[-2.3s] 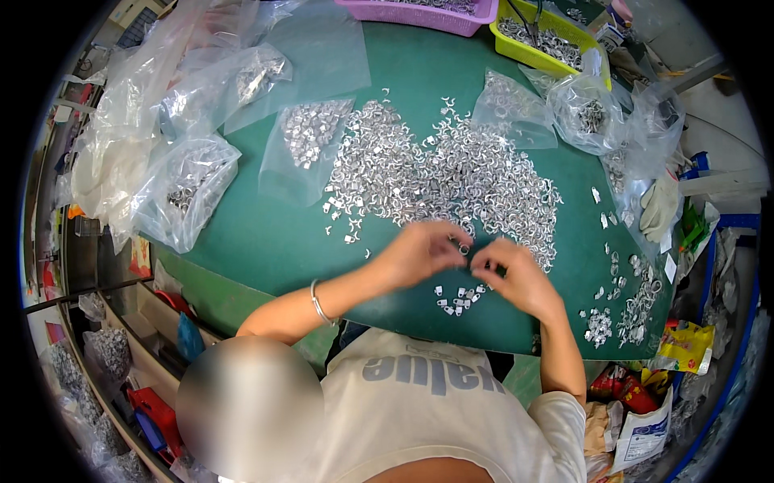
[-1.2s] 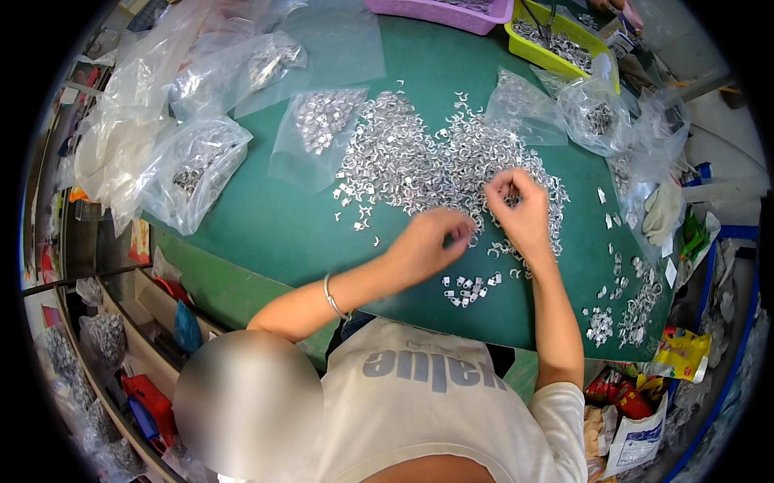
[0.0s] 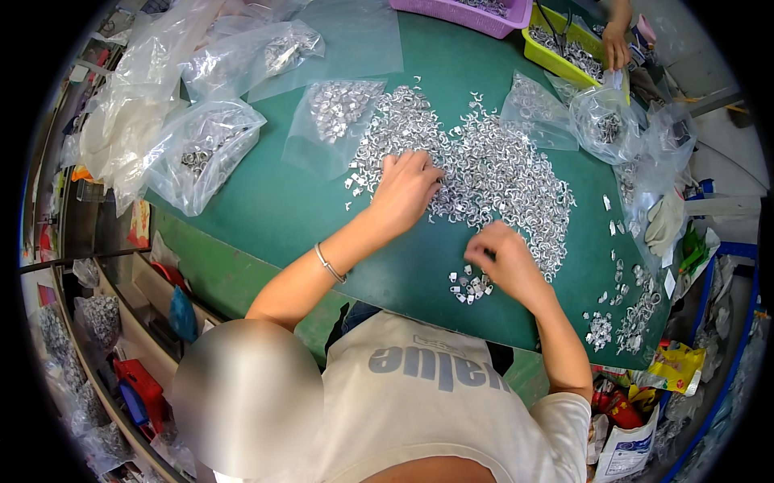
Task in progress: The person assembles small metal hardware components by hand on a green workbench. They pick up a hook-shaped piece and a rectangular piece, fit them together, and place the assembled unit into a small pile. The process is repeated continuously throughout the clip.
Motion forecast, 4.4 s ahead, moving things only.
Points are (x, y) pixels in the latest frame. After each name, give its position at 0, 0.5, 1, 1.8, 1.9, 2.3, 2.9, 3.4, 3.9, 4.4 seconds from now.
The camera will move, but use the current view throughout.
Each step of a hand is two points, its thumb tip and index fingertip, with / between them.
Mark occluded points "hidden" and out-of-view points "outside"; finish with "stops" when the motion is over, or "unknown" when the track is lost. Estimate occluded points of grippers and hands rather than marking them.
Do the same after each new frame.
left hand: (435, 188)/(440, 178) (449, 242)/(447, 233) (440, 237)/(445, 224) (434, 195)/(438, 189) (433, 192)/(436, 187) (459, 256)/(462, 250) (407, 194)/(410, 179) (401, 188)/(408, 177) (451, 270)/(459, 260) (418, 199)/(420, 182)
right hand: (474, 255)/(475, 250) (459, 176)/(457, 170) (501, 193)/(504, 190) (467, 209)/(466, 206) (467, 208)/(467, 205) (485, 265)/(491, 259) (446, 203)/(443, 187) (441, 188)/(446, 180) (474, 248)/(472, 243) (462, 187)/(473, 183)

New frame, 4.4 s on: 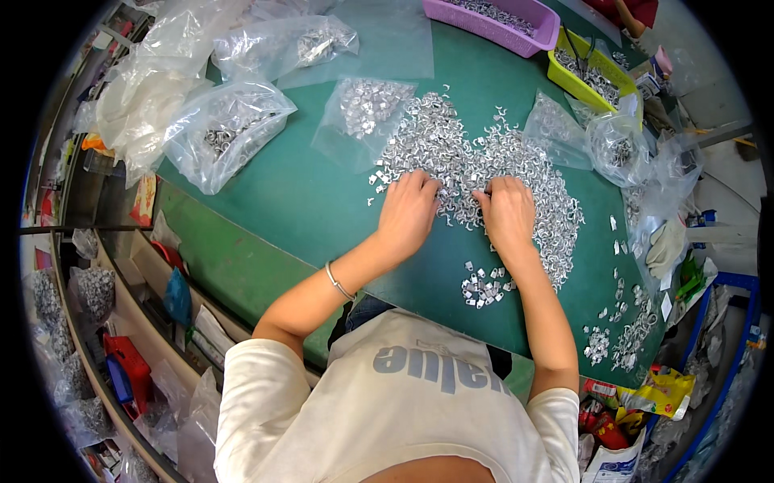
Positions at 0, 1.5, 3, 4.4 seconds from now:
left hand: (437, 202)/(440, 187) (440, 204)/(446, 193) (445, 241)/(456, 219) (446, 201)/(451, 196)
right hand: (479, 195)/(490, 193) (490, 262)/(494, 261) (481, 224)/(480, 214) (481, 204)/(480, 195)

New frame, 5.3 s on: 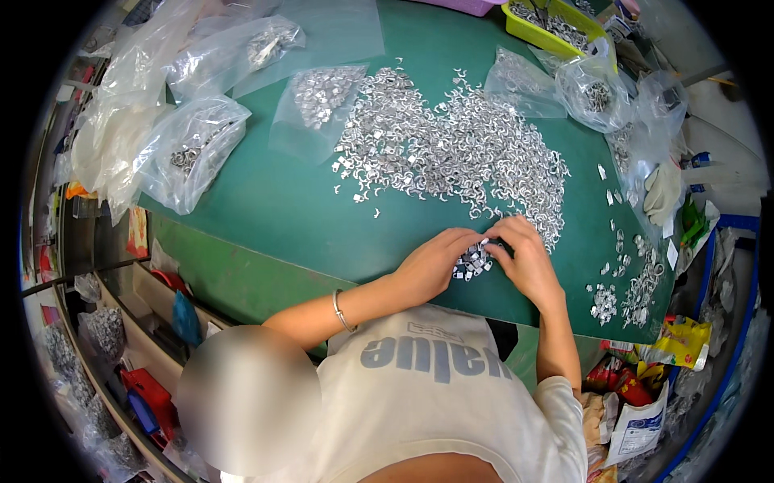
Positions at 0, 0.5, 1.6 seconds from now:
small bunch of rectangular metal pieces: (473, 261) (466, 259) (387, 305)
left hand: (455, 253)/(477, 235) (424, 321)/(442, 322) (398, 282)/(409, 297)
right hand: (493, 244)/(492, 235) (462, 275)/(465, 235) (440, 305)/(435, 302)

